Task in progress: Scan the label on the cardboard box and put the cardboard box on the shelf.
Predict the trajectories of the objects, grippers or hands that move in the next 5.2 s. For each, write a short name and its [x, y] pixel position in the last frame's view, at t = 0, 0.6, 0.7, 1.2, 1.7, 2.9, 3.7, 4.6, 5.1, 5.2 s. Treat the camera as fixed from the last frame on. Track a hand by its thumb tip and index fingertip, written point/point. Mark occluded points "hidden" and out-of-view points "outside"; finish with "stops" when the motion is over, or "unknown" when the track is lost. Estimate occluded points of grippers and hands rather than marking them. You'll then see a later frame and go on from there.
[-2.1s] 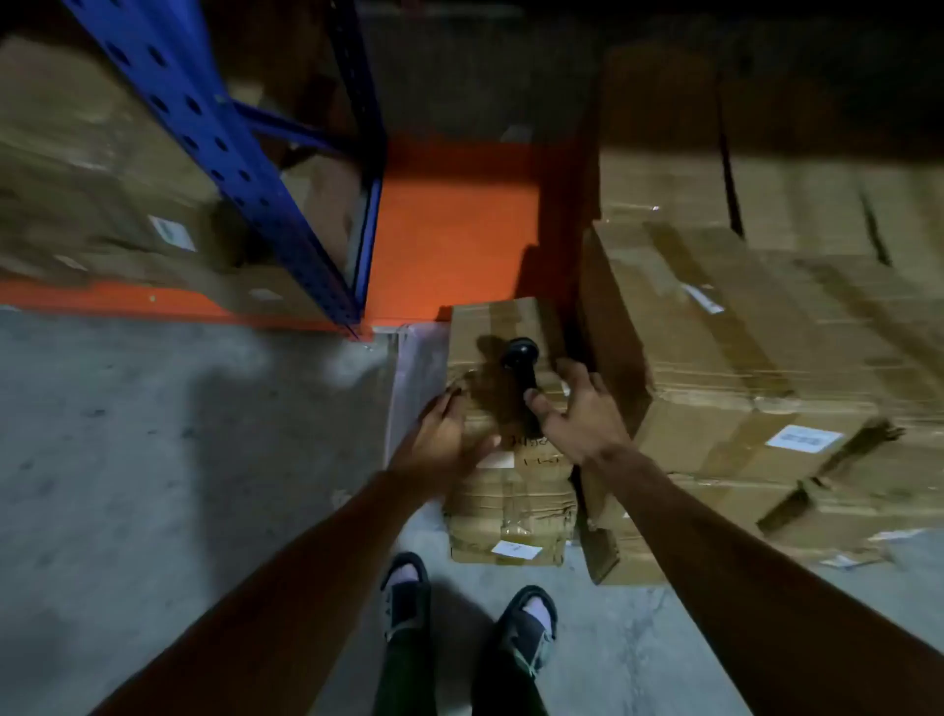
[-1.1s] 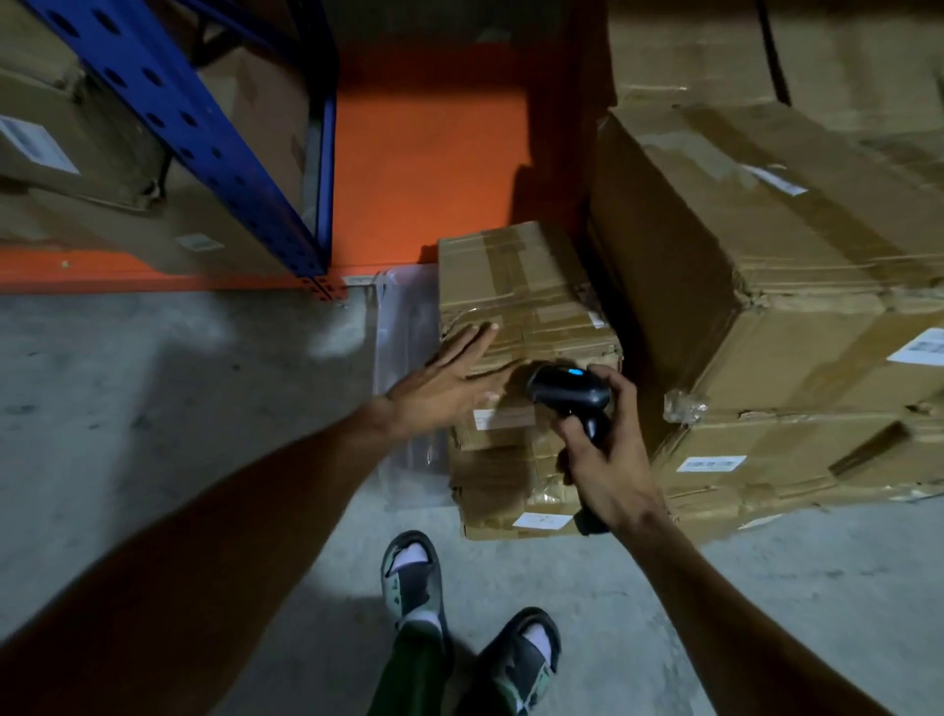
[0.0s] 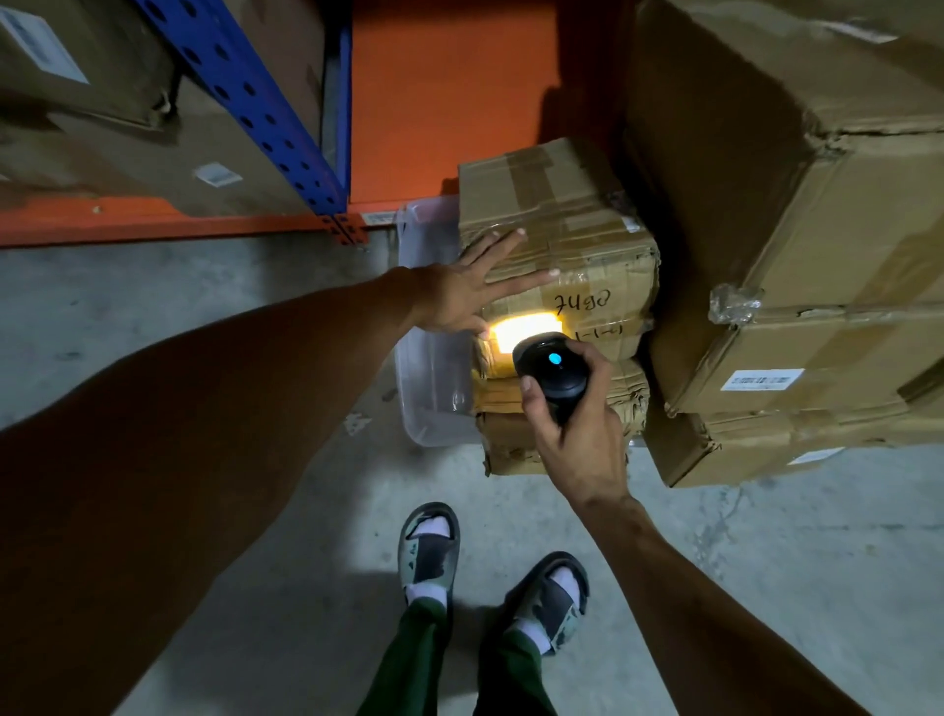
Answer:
black handheld barcode scanner: [556, 379] [556, 378] [560, 379] [620, 400] [595, 359] [595, 393] stops
cardboard box with handwritten numbers: [555, 254] [555, 254] [555, 254] [518, 252] [492, 268] [496, 268] outside hidden hidden hidden
left hand: [477, 328]/[547, 268] [485, 332]/[544, 265] [490, 340]/[544, 264] [453, 291]/[505, 265] [393, 302]/[446, 274] [447, 259]/[427, 232] unknown
right hand: [525, 387]/[567, 349] [530, 383]/[572, 343] [534, 382]/[575, 343] [599, 409]/[643, 361] [580, 363]/[618, 330] [511, 247]/[533, 212] unknown

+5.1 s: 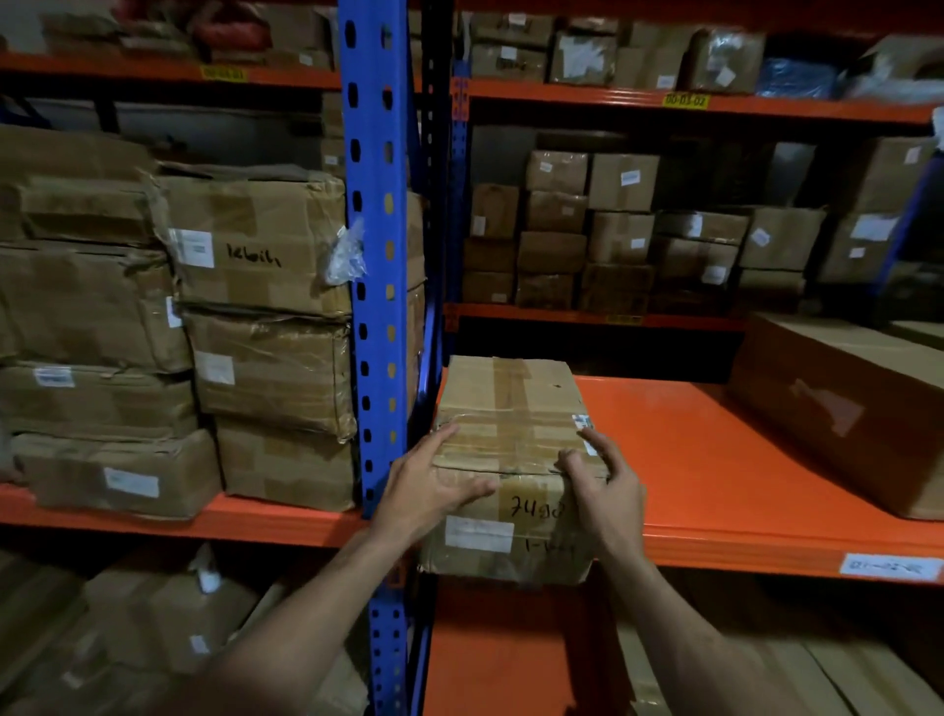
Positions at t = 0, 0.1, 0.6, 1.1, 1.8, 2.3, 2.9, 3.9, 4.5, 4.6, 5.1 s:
cardboard box with handwritten numbers: [509, 466] [507, 460] [498, 442] [485, 429] [484, 424] [488, 431] hidden hidden hidden hidden hidden
left hand: [499, 482]/[459, 423] [492, 483]/[465, 408] [470, 463]/[483, 419] [455, 446]/[460, 404] [456, 463]/[452, 408] outside/[524, 695] outside outside outside stops
right hand: [564, 453]/[574, 422] [567, 445]/[578, 407] [526, 472]/[524, 423] [509, 454]/[512, 414] [511, 471]/[519, 420] outside/[647, 681] outside outside outside outside outside

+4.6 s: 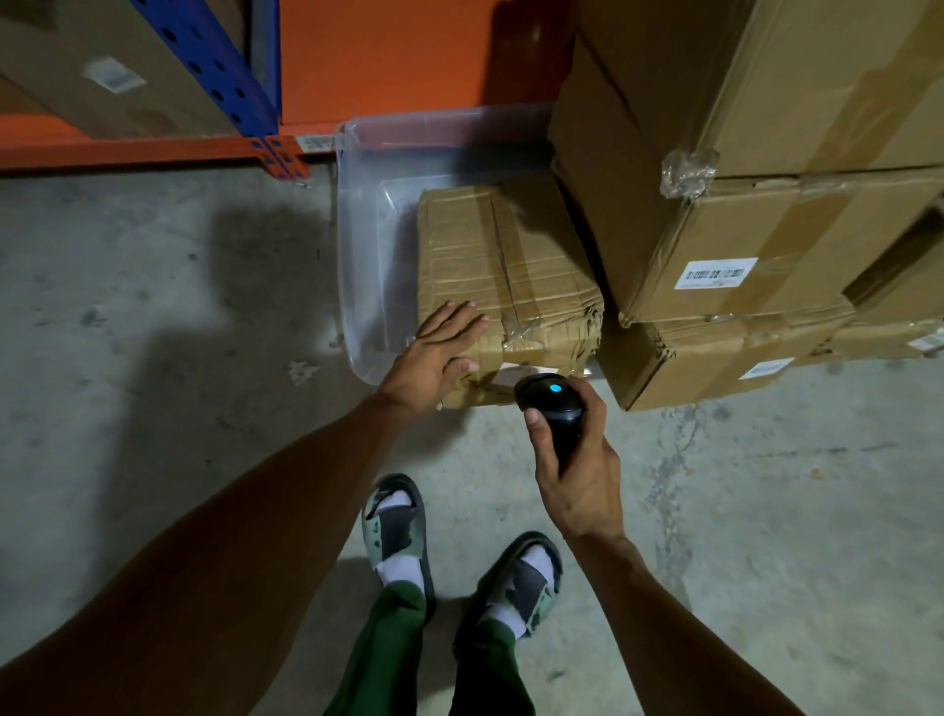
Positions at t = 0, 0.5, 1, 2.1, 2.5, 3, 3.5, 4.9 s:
black handheld barcode scanner: [556, 412] [558, 406] [563, 333] outside outside outside stops
worn cardboard box with tilted label: [507, 291] [507, 291] [502, 273] [485, 176] [487, 173] [482, 180] [486, 242] [427, 211]
left hand: [473, 356]/[479, 313] [471, 357]/[480, 315] [454, 268]/[468, 227] [467, 182]/[444, 120] [482, 185]/[446, 117] [460, 211]/[435, 140] [436, 214]/[403, 164] [351, 149]/[296, 132]
right hand: [532, 419]/[566, 379] [533, 418]/[568, 377] [538, 347]/[577, 306] outside outside [511, 44]/[561, 16] [519, 126]/[551, 142] [462, 129]/[500, 62]

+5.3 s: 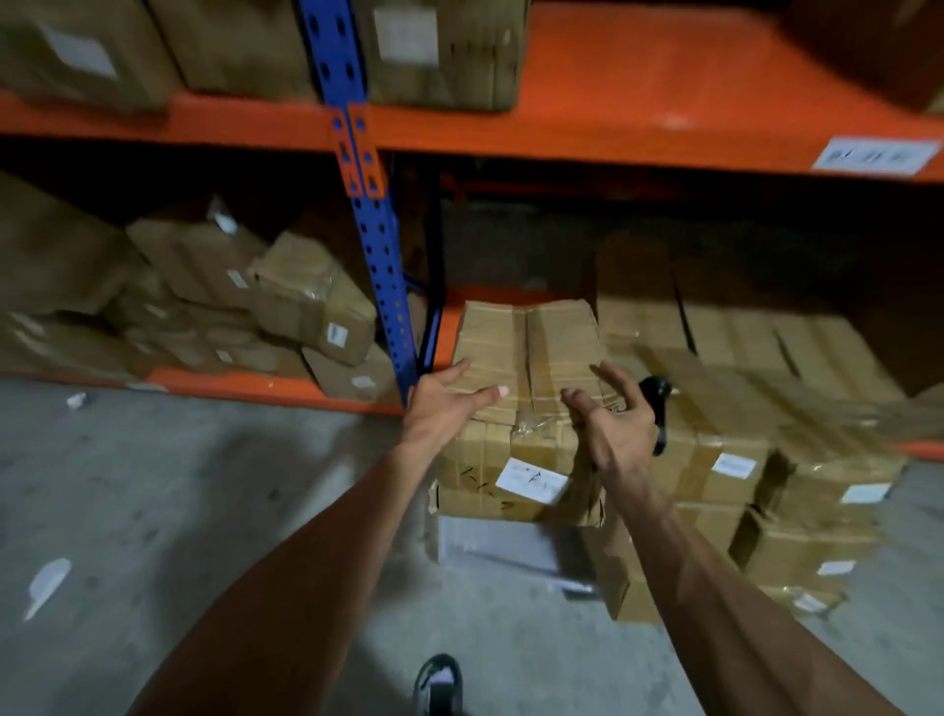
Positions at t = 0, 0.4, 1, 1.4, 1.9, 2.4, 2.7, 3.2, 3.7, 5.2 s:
black handheld barcode scanner: [656, 409] [656, 409] [656, 409] [656, 409] [656, 409] [656, 409] [656, 409] [656, 409] [656, 409] [795, 490]
worn cardboard box with tilted label: [524, 413] [622, 287] outside outside outside outside outside outside hidden hidden
left hand: [509, 388]/[469, 360] [621, 220]/[531, 172] outside outside outside outside outside [545, 186]/[508, 173] [640, 408]/[615, 379] [676, 445]/[682, 412]
right hand: [567, 391]/[593, 361] [728, 237]/[805, 170] outside outside outside outside outside [657, 132]/[687, 138] [701, 363]/[729, 368] [778, 482]/[807, 466]

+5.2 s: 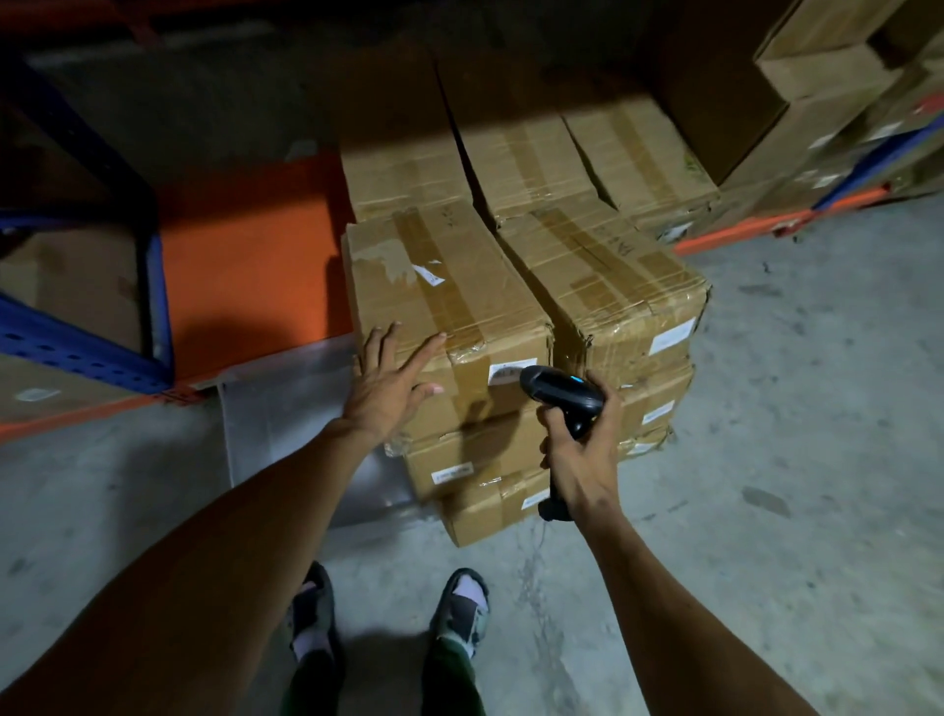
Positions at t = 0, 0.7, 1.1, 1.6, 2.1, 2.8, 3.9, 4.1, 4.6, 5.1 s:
black handheld barcode scanner: [568, 413] [561, 412] [551, 413] [545, 412] [504, 382] [513, 401] stops
large cardboard box with torn sticker: [443, 317] [443, 317] [443, 317] [394, 325] [392, 327] [392, 325] [334, 299] [348, 305] [479, 291] hidden
left hand: [437, 381]/[435, 331] [444, 395]/[433, 334] [440, 385]/[435, 330] [347, 396]/[349, 358] [340, 399]/[340, 352] [331, 363]/[316, 330] [190, 269]/[174, 240] [114, 255]/[100, 207] unknown
right hand: [546, 410]/[581, 372] [535, 394]/[565, 371] [529, 396]/[560, 375] [527, 414]/[557, 376] [487, 382]/[519, 348] [402, 339]/[437, 308] [343, 286]/[368, 250] [366, 302]/[405, 247] unknown

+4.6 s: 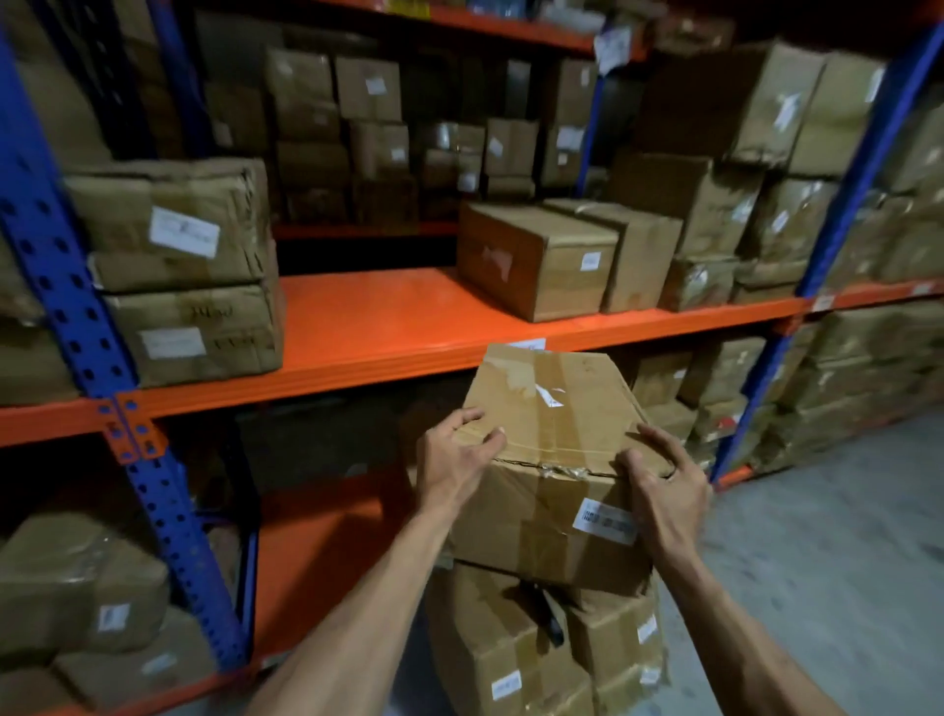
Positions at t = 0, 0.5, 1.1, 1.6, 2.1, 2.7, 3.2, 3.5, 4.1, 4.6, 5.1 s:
black handheld barcode scanner: [543, 611] [543, 611] [543, 611] [543, 611] [543, 611] [543, 611] [543, 611] [543, 611] [538, 591] [545, 582] [542, 683]
large cardboard box with torn sticker: [549, 465] [437, 343] [351, 303] [355, 297] [350, 288] [344, 286] [344, 302] [344, 302] hidden hidden hidden
left hand: [504, 432]/[492, 414] [383, 311]/[370, 298] [309, 291]/[299, 284] [343, 317]/[312, 289] [337, 304]/[311, 276] [334, 302]/[312, 270] [395, 437]/[375, 418] [468, 535]/[444, 516] [508, 631]/[493, 610] [503, 634]/[494, 613] [504, 638]/[495, 614]
right hand: [628, 450]/[634, 422] [502, 315]/[505, 293] [393, 282]/[396, 270] [383, 326]/[379, 290] [376, 312]/[373, 281] [370, 309]/[371, 275] [430, 401]/[441, 376] [503, 494]/[522, 485] [527, 586]/[543, 562] [539, 590]/[546, 562] [527, 671]/[539, 651]

